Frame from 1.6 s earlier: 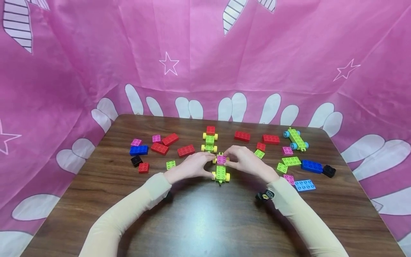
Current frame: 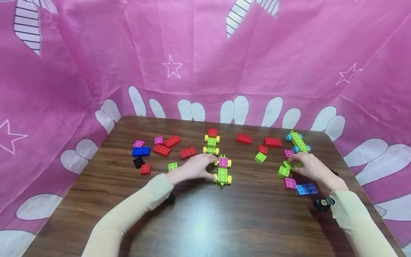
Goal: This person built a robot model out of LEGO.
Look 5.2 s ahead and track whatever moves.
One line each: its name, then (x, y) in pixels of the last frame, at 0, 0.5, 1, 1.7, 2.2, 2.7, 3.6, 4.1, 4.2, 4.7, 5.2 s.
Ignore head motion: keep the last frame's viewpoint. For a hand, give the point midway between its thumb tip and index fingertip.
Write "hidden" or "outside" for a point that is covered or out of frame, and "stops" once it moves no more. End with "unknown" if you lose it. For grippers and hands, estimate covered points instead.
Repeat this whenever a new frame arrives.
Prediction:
long lime green brick: (293, 164) (291, 164) (291, 165) (292, 162) (272, 157) (250, 159) (228, 161) (226, 161) stops
right hand: (296, 167) (296, 167) (295, 167) (298, 166) (279, 160) (254, 162) (232, 164) (228, 163) stops

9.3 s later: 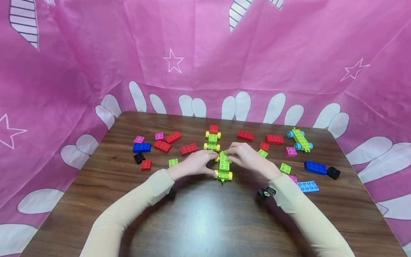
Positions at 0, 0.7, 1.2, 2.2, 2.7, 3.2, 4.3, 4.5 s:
small red square brick: (264, 146) (264, 146) (264, 146) (264, 146) (264, 146) (264, 147) (272, 150) (271, 149)
right hand: (229, 159) (229, 158) (230, 157) (237, 152) (260, 141) (270, 145) (278, 152) (278, 151)

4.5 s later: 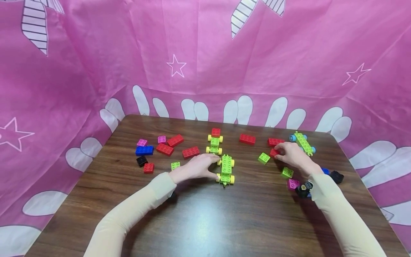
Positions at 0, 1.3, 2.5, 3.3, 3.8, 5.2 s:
small red square brick: (274, 153) (252, 153) (232, 155) (228, 156) stops
right hand: (281, 155) (257, 155) (237, 157) (233, 159) stops

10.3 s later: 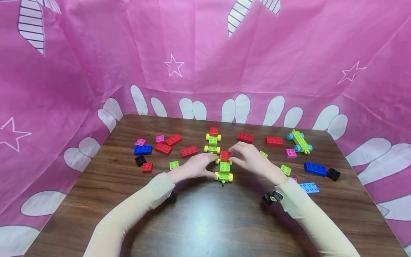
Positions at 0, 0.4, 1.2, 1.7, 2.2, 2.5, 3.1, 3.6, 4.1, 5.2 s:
lime green car base with yellow wheels: (223, 176) (224, 175) (224, 175) (227, 175) (233, 175) (237, 173) (242, 167) (242, 165) (242, 164) (236, 156)
long lime green brick: (225, 166) (225, 166) (224, 165) (228, 166) (234, 166) (238, 163) (242, 158) (243, 155) (243, 155) (236, 148)
small red square brick: (225, 156) (225, 155) (225, 155) (228, 155) (234, 155) (238, 153) (241, 149) (241, 146) (242, 146) (234, 139)
light blue flat brick: (309, 188) (309, 188) (309, 188) (308, 188) (308, 190) (308, 192) (303, 198) (289, 201) (271, 197) (242, 187)
left hand: (223, 168) (222, 168) (222, 168) (225, 168) (231, 169) (235, 168) (238, 165) (238, 163) (239, 165) (233, 159)
right hand: (233, 157) (239, 155) (291, 159) (318, 184) (320, 191) (320, 195) (315, 200) (302, 203) (283, 201) (253, 190)

